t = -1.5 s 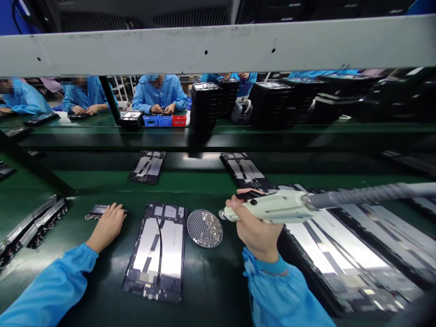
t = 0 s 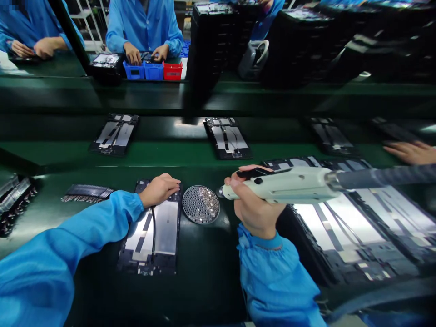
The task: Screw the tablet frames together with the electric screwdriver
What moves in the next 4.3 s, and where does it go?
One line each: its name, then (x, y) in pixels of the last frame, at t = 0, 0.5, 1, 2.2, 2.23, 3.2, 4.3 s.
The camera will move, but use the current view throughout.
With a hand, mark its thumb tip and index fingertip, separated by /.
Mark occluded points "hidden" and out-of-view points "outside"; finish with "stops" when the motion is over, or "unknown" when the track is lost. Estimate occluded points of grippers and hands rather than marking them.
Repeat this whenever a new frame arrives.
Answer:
white electric screwdriver: (283, 185) (271, 200) (233, 210) (195, 196) (194, 196) (236, 210) (193, 208)
black tablet frame with silver panels: (153, 227) (157, 246) (161, 267) (164, 266) (163, 266) (158, 261) (158, 257)
left hand: (179, 190)/(180, 191) (177, 218)/(184, 202) (179, 234)/(183, 217) (180, 229)/(184, 212) (180, 229)/(184, 212) (180, 231)/(182, 215) (180, 232)/(181, 214)
right hand: (232, 179)/(241, 172) (220, 194)/(228, 186) (206, 208)/(204, 198) (185, 201)/(180, 186) (184, 201)/(179, 186) (211, 205)/(214, 194) (183, 212)/(177, 195)

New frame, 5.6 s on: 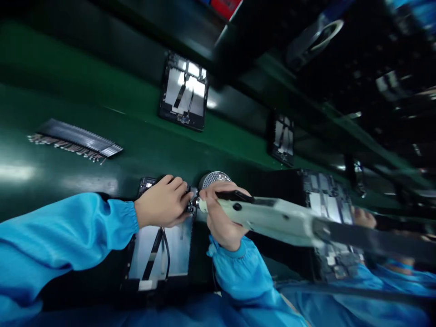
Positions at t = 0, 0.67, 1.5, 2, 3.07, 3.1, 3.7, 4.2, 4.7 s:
white electric screwdriver: (262, 218) outside (387, 228) (361, 214) (280, 206) (278, 206) (329, 227) (357, 232) (344, 234)
black tablet frame with silver panels: (161, 236) (186, 325) outside outside outside outside outside outside hidden
black tablet frame with silver panels: (185, 91) (185, 91) (155, 78) (170, 124) (156, 221) (156, 221) (156, 221) (156, 216) (159, 239)
left hand: (190, 213)/(189, 193) (144, 309)/(158, 280) (142, 107)/(146, 92) (149, 154)/(163, 142) (116, 154)/(105, 155) (116, 154)/(105, 154) (187, 175)/(190, 171) (187, 189)/(190, 180) (186, 208)/(192, 188)
right hand: (206, 193)/(214, 190) (354, 212)/(373, 211) unknown

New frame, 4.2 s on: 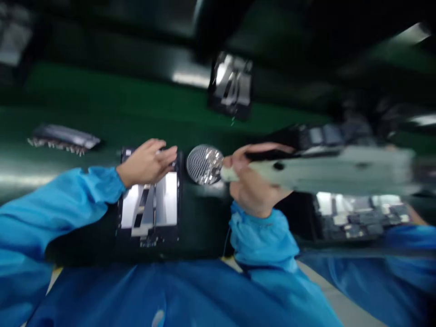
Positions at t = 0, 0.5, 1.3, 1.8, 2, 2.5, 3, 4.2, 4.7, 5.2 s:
white electric screwdriver: (320, 172) (294, 173) (218, 154) (229, 153) (272, 162) (272, 161) (265, 164) (216, 181) (212, 177) (226, 174)
black tablet frame with silver panels: (149, 197) (153, 215) (155, 212) (153, 212) (152, 214) (152, 212) (152, 211) (154, 210) (154, 211) (151, 220)
left hand: (175, 168)/(178, 161) (176, 186)/(180, 167) (180, 191)/(182, 174) (179, 190)/(181, 174) (177, 192)/(181, 175) (174, 192)/(182, 177) (177, 193)/(180, 175) (180, 193)/(181, 176) (181, 193)/(181, 176) (178, 192)/(179, 174)
right hand: (235, 160)/(252, 154) (231, 158)/(252, 145) (187, 159)/(189, 145) (192, 159)/(196, 146) (221, 159)/(232, 146) (222, 157)/(234, 150) (220, 162)/(232, 145) (182, 177)/(181, 171) (181, 176)/(179, 164) (185, 169)/(193, 164)

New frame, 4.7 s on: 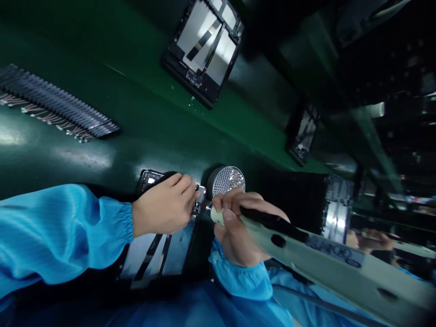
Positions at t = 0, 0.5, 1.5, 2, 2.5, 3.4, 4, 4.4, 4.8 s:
white electric screwdriver: (307, 256) (292, 233) hidden hidden (338, 216) (314, 229) (420, 285) outside outside
black tablet frame with silver panels: (162, 232) (158, 244) hidden hidden hidden hidden hidden hidden hidden
black tablet frame with silver panels: (205, 45) (205, 45) (205, 45) outside (204, 176) (165, 231) (165, 231) (165, 231) (154, 221)
left hand: (196, 214)/(196, 191) (189, 209)/(193, 186) outside (134, 30)/outside (150, 221)/(169, 201) (103, 131)/(92, 121) (107, 139)/(102, 133) (200, 178)/(201, 175) (199, 178)/(196, 176)
right hand: (221, 209)/(242, 207) (230, 203)/(242, 200) unknown

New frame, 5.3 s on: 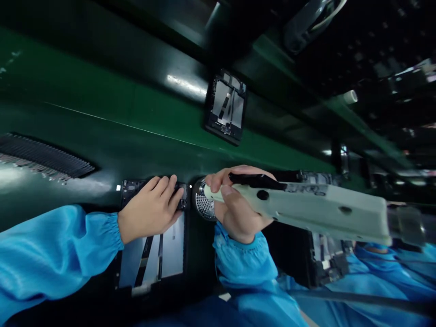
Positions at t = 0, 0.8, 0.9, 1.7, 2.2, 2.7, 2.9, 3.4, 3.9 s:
white electric screwdriver: (300, 205) (269, 197) (270, 198) (294, 241) (319, 259) (272, 261) (263, 260) (259, 257) (237, 242)
black tablet frame with silver panels: (153, 236) (156, 238) (155, 239) (151, 252) (152, 254) (155, 253) (156, 253) (155, 252) (149, 253)
left hand: (182, 209)/(182, 188) (184, 211)/(183, 189) (184, 211)/(183, 188) (180, 224)/(181, 202) (181, 224)/(182, 200) (184, 224)/(177, 208) (181, 224)/(177, 208) (178, 222)/(176, 209) (177, 224)/(176, 200)
right hand: (222, 184)/(237, 174) (206, 180)/(215, 178) (204, 179)/(214, 177) (236, 216)/(251, 210) (244, 221)/(263, 212) (208, 223)/(220, 214) (205, 224)/(214, 214) (200, 224)/(206, 219) (189, 218)/(193, 212)

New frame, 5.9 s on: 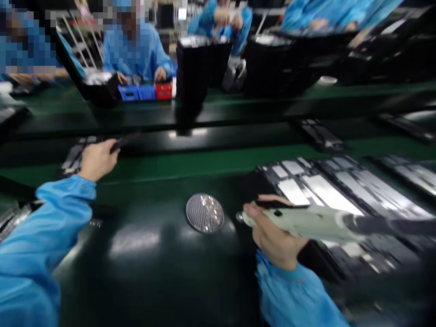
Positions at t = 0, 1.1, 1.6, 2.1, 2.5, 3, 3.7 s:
white electric screwdriver: (300, 223) (240, 217) (240, 218) (244, 219) (257, 203) (261, 199) (250, 200)
black tablet frame with silver panels: (126, 143) (158, 253) (158, 253) (158, 253) (158, 253) (158, 255) (163, 264)
small black strip part: hidden hidden hidden hidden (157, 205) (170, 203) (167, 210)
left hand: (116, 154)/(114, 147) (119, 220)/(114, 212) (120, 222)/(116, 222) (118, 224)/(120, 222) (158, 208)/(160, 206) (173, 204)/(175, 204) (174, 228)/(176, 208)
right hand: (248, 207)/(257, 200) (206, 218)/(211, 210) (207, 218)/(212, 211) (207, 218)/(213, 208) (209, 200)/(217, 190) (213, 198)/(221, 189) (207, 200)/(213, 190)

